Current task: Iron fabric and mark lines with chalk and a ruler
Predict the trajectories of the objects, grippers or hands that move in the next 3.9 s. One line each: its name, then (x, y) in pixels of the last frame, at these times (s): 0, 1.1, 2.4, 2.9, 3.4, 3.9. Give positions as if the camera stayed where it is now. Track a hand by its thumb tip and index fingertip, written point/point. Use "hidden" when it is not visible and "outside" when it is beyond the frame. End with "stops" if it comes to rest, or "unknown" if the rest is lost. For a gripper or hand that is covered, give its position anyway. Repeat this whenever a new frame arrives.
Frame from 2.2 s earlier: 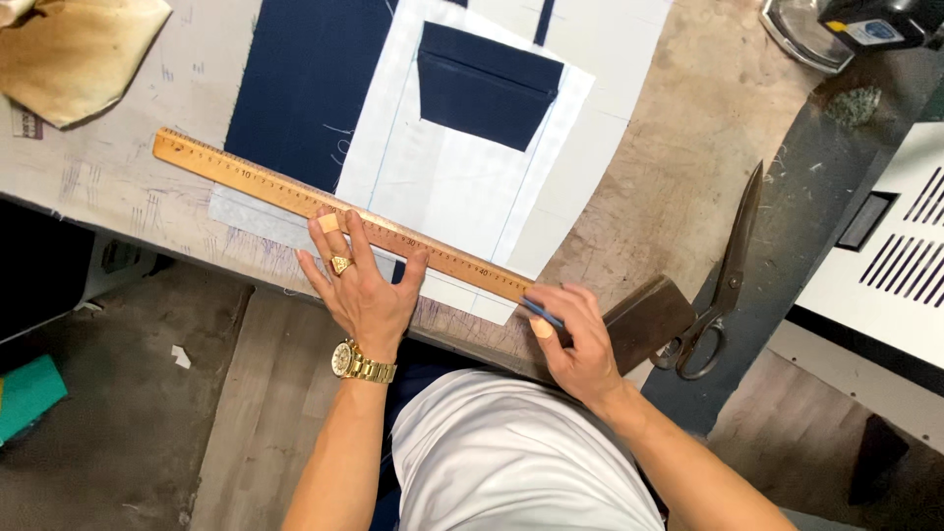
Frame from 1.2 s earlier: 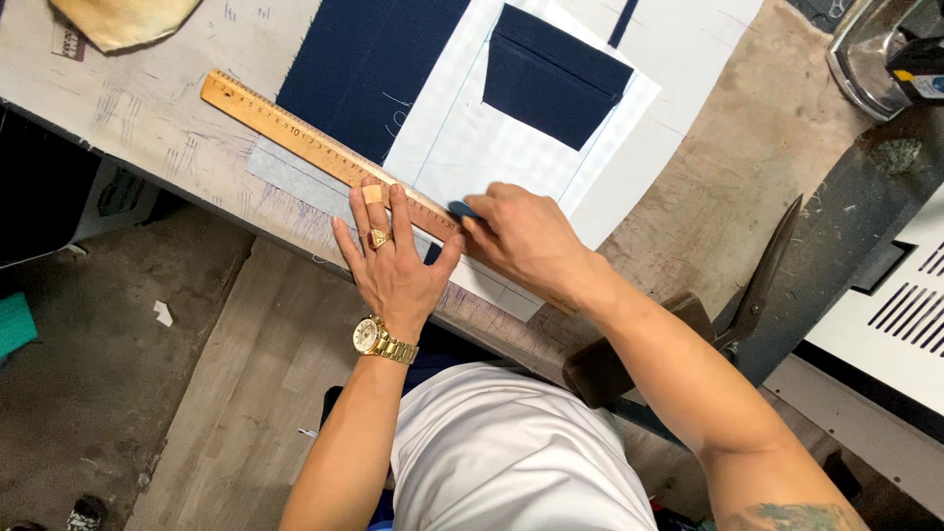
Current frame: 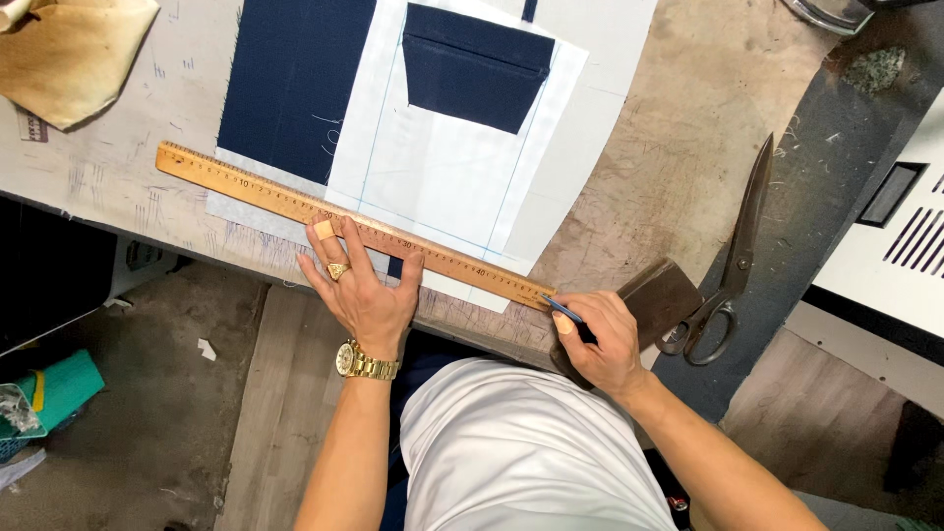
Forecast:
wooden ruler: (358, 229) (355, 227) (347, 222) (316, 274) (165, 135) (142, 99)
blue tailor's chalk: (562, 308) (568, 301) (483, 258) (589, 285) (472, 228) outside
left hand: (424, 253)/(346, 219) (422, 256)/(344, 220) (416, 251)/(342, 221) (348, 277)/(280, 278) (158, 149)/(134, 119) outside
right hand: (553, 311)/(559, 307) (561, 303)/(564, 300) (479, 264)/(492, 268) (594, 297)/(592, 288) (470, 240)/(470, 237) (408, 136)/(415, 129)

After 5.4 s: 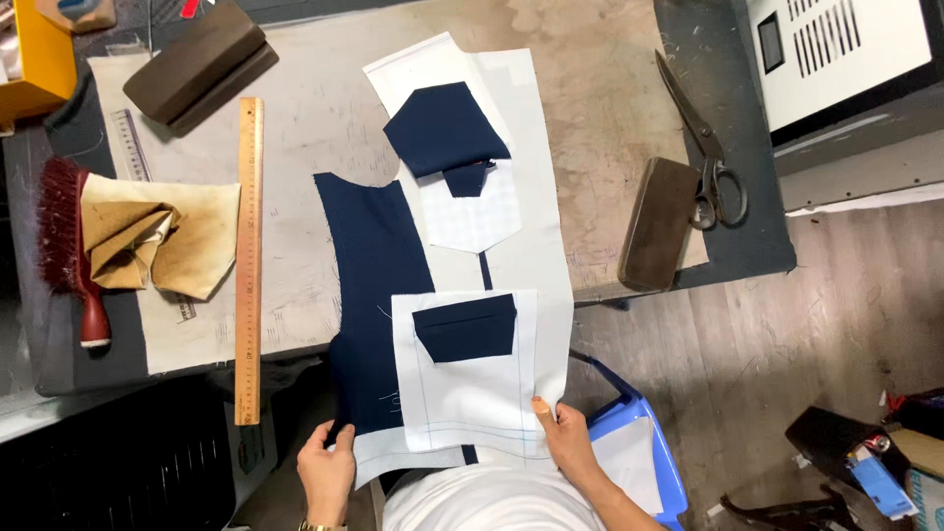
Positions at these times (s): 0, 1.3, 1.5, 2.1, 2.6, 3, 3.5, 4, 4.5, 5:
navy and white garment panel: (454, 280) (450, 229) (447, 223) (450, 218) stops
narrow dark wooden block: (192, 62) (192, 62) (192, 62) (192, 62) (208, 44) (435, 147) (440, 129) stops
left hand: (349, 424)/(336, 417) (432, 83)/(423, 78) (431, 82)/(423, 77) (446, 116)/(439, 92) (221, 80)/(195, 23) (432, 164)/(448, 131) (458, 158)/(462, 147) (457, 185)/(451, 163) (457, 190)/(450, 163) (458, 194)/(449, 165)
right hand: (536, 398)/(564, 422) (467, 173)/(461, 165) (458, 137)/(458, 128) (462, 132)/(456, 124) (478, 120)/(465, 119) (449, 68)/(448, 94) (493, 167)/(485, 159) (470, 191)/(465, 176) stops

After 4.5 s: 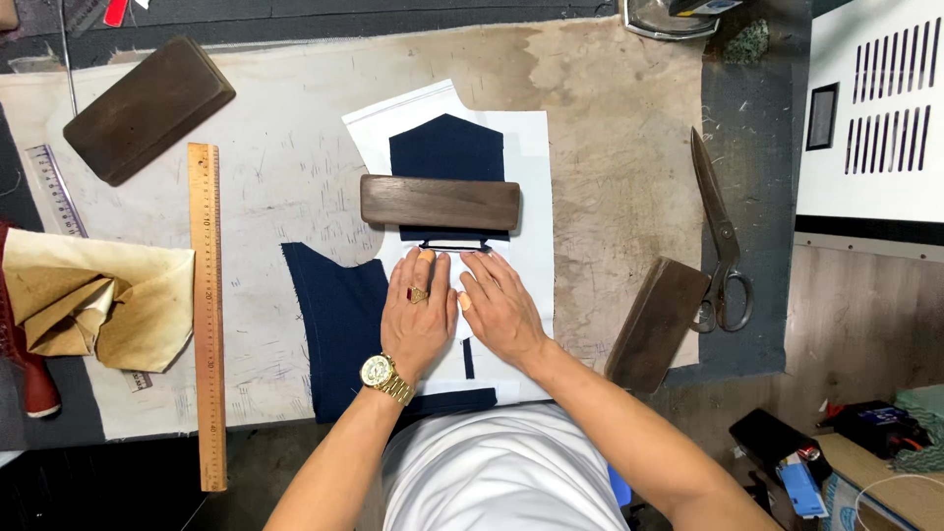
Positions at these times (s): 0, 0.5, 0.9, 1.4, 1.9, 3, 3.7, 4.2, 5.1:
right hand: (459, 290)/(460, 271) (459, 293)/(461, 275) (476, 292)/(479, 278) (498, 254)/(497, 246) (453, 122)/(453, 113) (480, 270)/(483, 264) (488, 249)/(481, 240) (474, 279)/(472, 272) (472, 287)/(471, 272)

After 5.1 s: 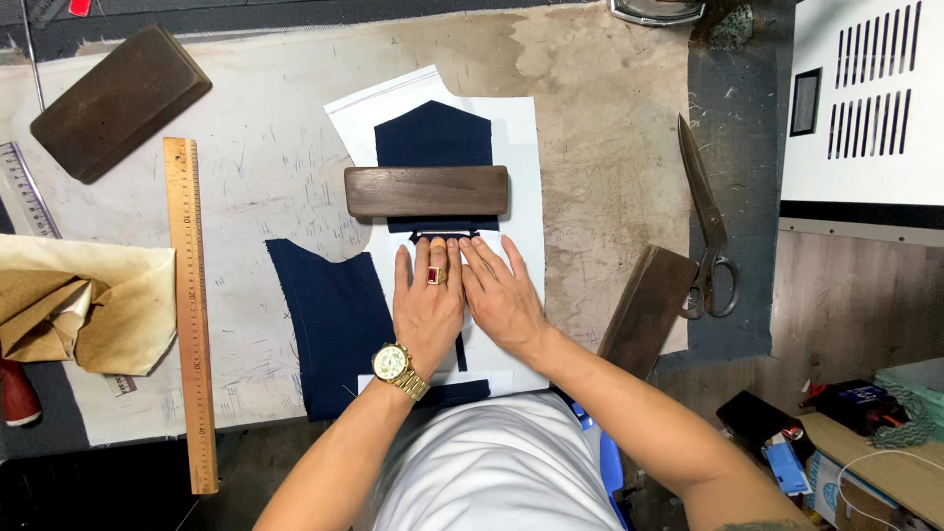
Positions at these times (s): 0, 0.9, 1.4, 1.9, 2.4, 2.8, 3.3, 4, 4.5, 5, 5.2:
steam iron: (658, 10) (658, 10) (658, 10) (658, 10) (688, 58) (558, 316) (550, 320) (536, 311) (525, 308) (515, 304) (507, 304)
left hand: (454, 276)/(453, 243) (448, 277)/(446, 241) (456, 273)/(458, 241) (451, 279)/(465, 242) (453, 277)/(464, 243) (454, 278)/(464, 245) (453, 280)/(463, 245) (446, 280)/(451, 246) (430, 282)/(445, 259) (396, 271)/(407, 247) (399, 248)/(402, 243)
right hand: (464, 279)/(463, 264) (466, 277)/(467, 263) (475, 275)/(474, 263) (624, 49)/(628, 19) outside (548, 288)/(561, 262) (531, 296)/(546, 276) (513, 295)/(530, 275) (501, 297)/(513, 280) (488, 297)/(501, 282) (483, 297)/(497, 281)

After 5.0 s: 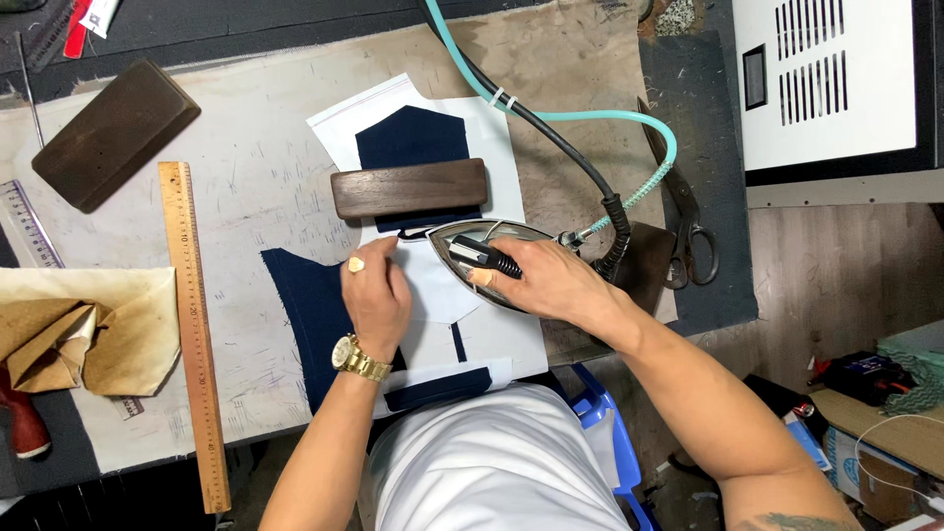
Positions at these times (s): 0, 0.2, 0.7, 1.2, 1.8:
steam iron: (499, 263) (492, 263) (491, 261) (480, 259) (474, 265)
left hand: (388, 265)/(397, 240) (390, 243)/(392, 238) (397, 236)/(394, 239) stops
right hand: (477, 272)/(489, 261) (472, 273)/(484, 260) (471, 274)/(483, 250) (465, 272)/(480, 243) (515, 311)/(492, 265)

